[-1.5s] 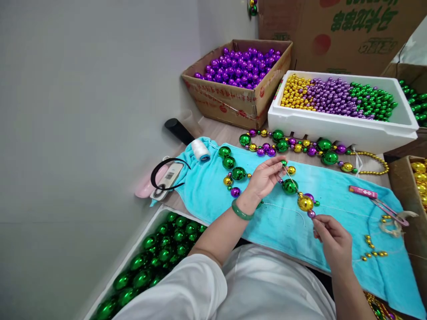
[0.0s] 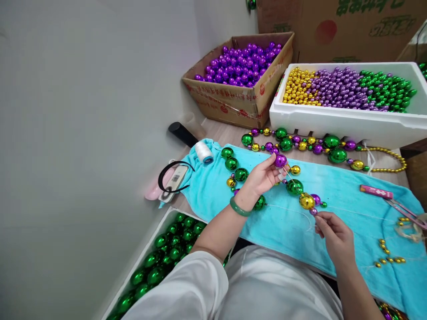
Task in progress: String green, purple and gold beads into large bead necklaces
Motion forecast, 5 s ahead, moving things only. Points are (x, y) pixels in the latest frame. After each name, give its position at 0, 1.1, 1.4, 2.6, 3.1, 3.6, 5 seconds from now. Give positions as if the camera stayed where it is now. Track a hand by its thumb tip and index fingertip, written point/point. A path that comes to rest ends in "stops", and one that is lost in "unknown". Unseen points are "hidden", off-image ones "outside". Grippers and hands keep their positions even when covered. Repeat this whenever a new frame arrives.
long beading needle: (296, 185) (304, 193) (302, 204) (336, 189) (401, 211) hidden (350, 176)
small light purple bead: (314, 212) (317, 215) (311, 224) (301, 219) (282, 224) hidden (264, 204)
large gold bead: (307, 201) (311, 204) (307, 216) (308, 214) hidden hidden (272, 207)
small green bead: hidden (305, 194) (303, 206) (317, 212) (308, 218) (286, 211) (289, 210)
large purple bead: (280, 161) (299, 184) (300, 197) (325, 214) (338, 221) (296, 214) (302, 209)
unfinished bead necklace: (240, 185) (240, 185) (240, 185) (240, 185) (261, 191) (260, 187) (267, 191)
left hand: (275, 155)/(282, 161) (299, 183)/(301, 175) (303, 185)/(309, 186) (336, 170)/(349, 169) (315, 235)/(311, 230) (288, 223)/(281, 212) unknown
right hand: (317, 218)/(315, 219) (319, 220)/(318, 218) (312, 226)/(311, 223) (343, 212)/(339, 211) (412, 223)/(411, 220) outside (346, 199)/(343, 197)

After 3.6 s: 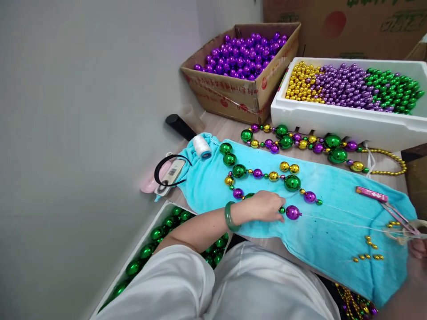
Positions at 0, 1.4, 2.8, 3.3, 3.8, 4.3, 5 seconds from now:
long beading needle: hidden (349, 177) (307, 188) (306, 191) (287, 196) (283, 197) (289, 197)
small gold bead: hidden hidden (314, 212) (314, 211) (301, 218) (298, 218) (300, 215)
extra-large green bead: (230, 159) hidden hidden (238, 157) (266, 164) (267, 167) (275, 176)
right hand: outside (343, 200)/(340, 198) (314, 221)/(313, 217) (315, 220)/(313, 218) (305, 229)/(302, 227) (303, 229)/(299, 228) (304, 227)/(301, 224)

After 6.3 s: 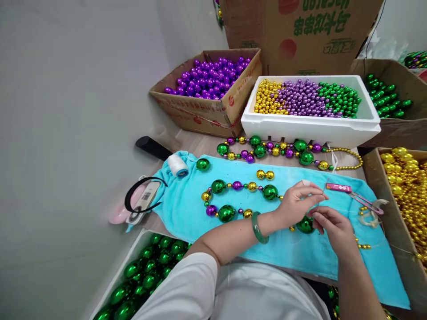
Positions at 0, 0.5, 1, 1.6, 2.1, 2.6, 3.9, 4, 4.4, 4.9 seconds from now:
long beading needle: (322, 196) (313, 183) (315, 188) (310, 187) (311, 189) (313, 188) (287, 192) (287, 193) (292, 191) (296, 194)
small light purple bead: hidden hidden hidden (298, 148) (298, 156) (301, 156) (299, 214) (297, 214) (302, 213) (304, 212)
large gold bead: (261, 174) (261, 174) (261, 174) (261, 174) (261, 174) (261, 174) (263, 162) (269, 164) (274, 163) (284, 172)
left hand: (324, 197)/(328, 201) (316, 108)/(319, 106) (312, 109)/(314, 109) (301, 145)/(307, 145) (301, 153)/(308, 149) (309, 152)/(311, 147) (265, 159)/(268, 159) (268, 160)/(272, 160) (273, 159)/(279, 159) (293, 174)/(291, 168)
right hand: (314, 214)/(312, 214) (316, 212)/(312, 209) (318, 215)/(315, 214) (321, 217)/(317, 214) (322, 218)/(319, 217) (325, 217)/(321, 216) (306, 223)/(302, 222) (304, 223)/(300, 222) (307, 221)/(304, 221) (310, 220)/(306, 220)

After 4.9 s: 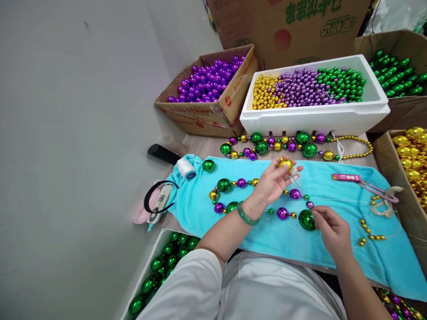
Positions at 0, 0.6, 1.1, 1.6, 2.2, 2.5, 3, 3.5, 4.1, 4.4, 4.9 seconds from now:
long beading needle: (298, 187) (313, 181) (335, 181) (345, 172) (337, 173) (340, 173) (306, 180) (294, 181) (297, 182) (299, 183) (303, 180)
small light purple bead: (310, 204) (321, 208) (313, 211) (306, 215) stops
large gold bead: (286, 166) (318, 198) (324, 214) (316, 217) stops
small green bead: hidden hidden hidden hidden hidden hidden (290, 150) (275, 155) (275, 159) (286, 166) (317, 200)
left hand: (290, 166)/(288, 161) (319, 185)/(324, 189) (344, 173)/(349, 179) (337, 96)/(343, 97) (337, 94)/(341, 95) (344, 88)/(352, 85) (287, 150)/(291, 145) (276, 158)/(272, 147) (283, 165)/(276, 146) (283, 165)/(281, 149) (256, 161)/(255, 153)
right hand: (314, 212)/(311, 212) (323, 213)/(322, 210) (333, 205)/(330, 202) (339, 199)/(335, 196) (342, 197)/(336, 193) (345, 199)/(340, 196) (321, 209)/(317, 207) (313, 213)/(310, 210) (316, 212)/(313, 210) (315, 209)/(313, 208) (320, 209)/(318, 208)

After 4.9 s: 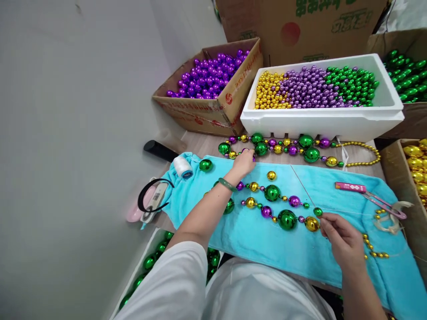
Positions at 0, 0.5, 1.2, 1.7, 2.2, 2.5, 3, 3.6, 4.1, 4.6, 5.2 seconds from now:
long beading needle: (304, 188) (300, 192) (303, 194) (310, 196) (310, 195) (311, 195) (313, 191) (313, 187) (318, 180) (316, 184) (314, 184)
small green bead: (318, 212) (315, 214) (316, 212) (322, 213) (321, 212) (322, 211) (323, 210) (326, 211) (330, 208) (329, 207) (329, 210)
large purple bead: (254, 157) (280, 164) (289, 171) (291, 172) (291, 171) (293, 171) (303, 170) (321, 200) (326, 197) (324, 195) (323, 199)
left hand: (256, 164)/(255, 155) (287, 174)/(287, 161) (288, 178)/(299, 173) (294, 182)/(307, 178) (292, 180)/(306, 175) (293, 180)/(307, 175) (306, 173)/(298, 153) (325, 208)/(325, 189) (285, 104)/(284, 102) (286, 100)/(286, 98) (298, 155)/(304, 151)
right hand: (321, 222)/(319, 220) (320, 225)/(316, 223) (321, 223)/(317, 222) (326, 223)/(322, 221) (326, 222)/(322, 220) (327, 221)/(323, 220) (326, 219)/(323, 218) (328, 219)/(325, 217) (332, 217)/(330, 214) (332, 215)/(329, 215) (332, 220)/(328, 218)

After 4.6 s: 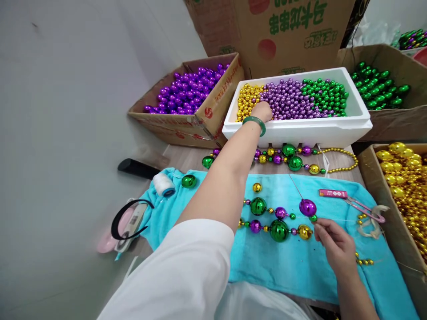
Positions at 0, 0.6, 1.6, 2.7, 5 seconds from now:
long beading needle: (300, 196) (297, 195) (291, 197) (342, 223) hidden
small green bead: (313, 219) (313, 222) (307, 224) hidden (269, 250)
large purple bead: (308, 207) (306, 209) (302, 211) (325, 248) (279, 248)
small gold bead: hidden (280, 169) (272, 175) (333, 247) (291, 249)
left hand: (267, 112)/(267, 110) (278, 169)/(283, 165) (268, 178)/(269, 167) (351, 222)/(351, 213) (200, 182)/(193, 171)
right hand: (316, 227)/(314, 227) (317, 233)/(313, 231) (311, 236)/(309, 232) (338, 239)/(336, 240) (311, 252)/(316, 244)

